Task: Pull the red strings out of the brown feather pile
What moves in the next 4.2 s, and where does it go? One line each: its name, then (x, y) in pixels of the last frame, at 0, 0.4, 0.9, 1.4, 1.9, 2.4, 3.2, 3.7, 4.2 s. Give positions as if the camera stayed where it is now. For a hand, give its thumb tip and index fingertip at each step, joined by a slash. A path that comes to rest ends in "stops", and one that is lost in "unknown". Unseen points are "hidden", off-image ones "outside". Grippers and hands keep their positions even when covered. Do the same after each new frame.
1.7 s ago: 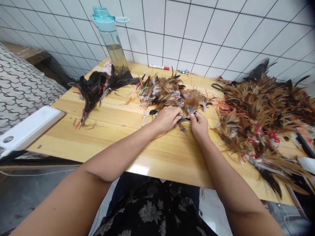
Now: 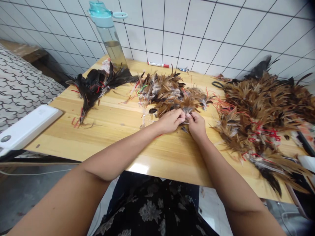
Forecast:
left hand: (183, 119)/(183, 120) (183, 126)/(182, 126) (184, 129)/(183, 129) (182, 117)/(180, 119) (183, 120)/(180, 119) (175, 105)/(176, 106) (177, 113)/(177, 114) (180, 113)/(178, 113) (182, 115)/(180, 115)
right hand: (187, 115)/(187, 120) (189, 113)/(187, 118) (191, 113)/(188, 117) (185, 116)/(187, 123) (181, 121)/(179, 125) (187, 115)/(186, 119) (188, 114)/(186, 118) (183, 117)/(183, 122) (182, 119)/(182, 122)

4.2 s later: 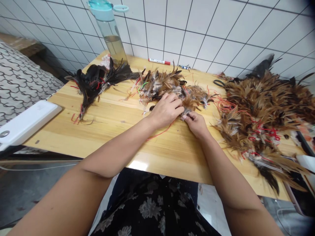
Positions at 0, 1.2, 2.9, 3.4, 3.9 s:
left hand: (184, 113)/(181, 113) (185, 114)/(182, 116) (186, 116)/(186, 114) (171, 95)/(174, 92) (137, 88)/(138, 90)

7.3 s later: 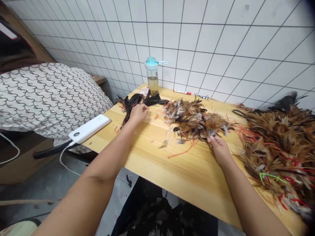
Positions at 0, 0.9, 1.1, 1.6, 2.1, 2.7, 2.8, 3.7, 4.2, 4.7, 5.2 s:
small brown feather bunch: (212, 127) (213, 126) (213, 128) (205, 134) (205, 130) (205, 131) (203, 133) (210, 129) (205, 131) (203, 131) (196, 133)
left hand: (147, 111)/(149, 111) (155, 108)/(152, 110) (160, 111)/(157, 114) (195, 135)/(190, 136) (189, 129)/(184, 131) (191, 132)/(187, 133) (193, 133)/(189, 133) (182, 127)/(183, 128) (192, 138)/(197, 128) (192, 137)/(193, 140) (196, 146)/(194, 148)
right hand: (209, 135)/(209, 143) (211, 136)/(210, 143) (211, 136)/(211, 143) (204, 142)/(201, 149) (204, 136)/(203, 143) (204, 139)/(203, 146) (202, 141)/(200, 149) (209, 135)/(208, 142) (203, 139)/(203, 146) (203, 137)/(202, 144) (204, 142)/(200, 143)

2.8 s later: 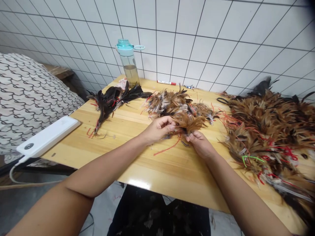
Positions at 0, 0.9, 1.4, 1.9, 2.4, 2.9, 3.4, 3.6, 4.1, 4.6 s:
small brown feather bunch: (189, 125) (196, 120) (191, 123) (189, 123) (183, 126) (182, 130) (177, 133) (182, 128) (183, 127) (179, 131)
left hand: (178, 127)/(175, 127) (167, 121)/(168, 122) (179, 131)/(183, 120) (178, 130)/(180, 133) (183, 139)/(181, 142) (183, 137)/(183, 139) (183, 138)/(180, 139) (183, 140)/(183, 144) (182, 138)/(179, 142) (182, 136)/(181, 136)
right hand: (189, 134)/(188, 141) (196, 126)/(195, 133) (189, 131)/(191, 138) (190, 129)/(190, 136) (191, 133)/(188, 135) (183, 139)/(182, 141) (184, 137)/(186, 146) (188, 132)/(189, 140) (185, 137)/(184, 139) (184, 136)/(184, 146)

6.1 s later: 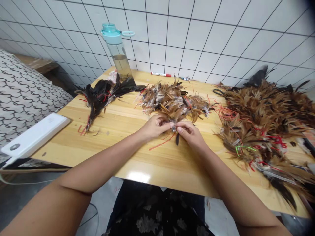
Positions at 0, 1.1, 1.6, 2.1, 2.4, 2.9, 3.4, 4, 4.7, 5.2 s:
small brown feather bunch: (175, 119) (177, 118) (176, 118) (176, 120) (176, 121) (177, 125) stops
left hand: (176, 125)/(174, 123) (177, 127)/(176, 127) (179, 128)/(178, 130) (177, 126)/(172, 129) (175, 126)/(169, 129) (170, 133)/(167, 136) (167, 134)/(167, 139) (170, 132)/(172, 135) stops
right hand: (177, 128)/(177, 127) (179, 126)/(180, 136) (179, 125)/(180, 134) (174, 129)/(173, 138) (174, 130)/(172, 136) (175, 133)/(176, 137) (174, 135)/(176, 137) (175, 136)/(173, 136) (174, 136)/(173, 139) (176, 135)/(177, 140)

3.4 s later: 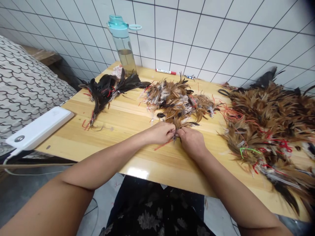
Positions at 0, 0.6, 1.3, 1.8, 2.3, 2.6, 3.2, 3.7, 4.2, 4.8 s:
left hand: (171, 133)/(171, 137) (174, 131)/(176, 134) (174, 131)/(178, 132) (174, 132)/(178, 134) (175, 134)/(176, 134) (178, 135)/(175, 137) (175, 135)/(176, 136) (176, 132)/(175, 132) (177, 132)/(174, 130) (176, 131)/(173, 129)
right hand: (178, 134)/(179, 136) (178, 135)/(177, 135) (178, 134)/(176, 137) (180, 134)/(180, 139) (179, 133)/(179, 140) (179, 133)/(179, 136) (179, 132)/(175, 132) (181, 130)/(180, 134) (178, 134)/(177, 137) (178, 131)/(176, 130)

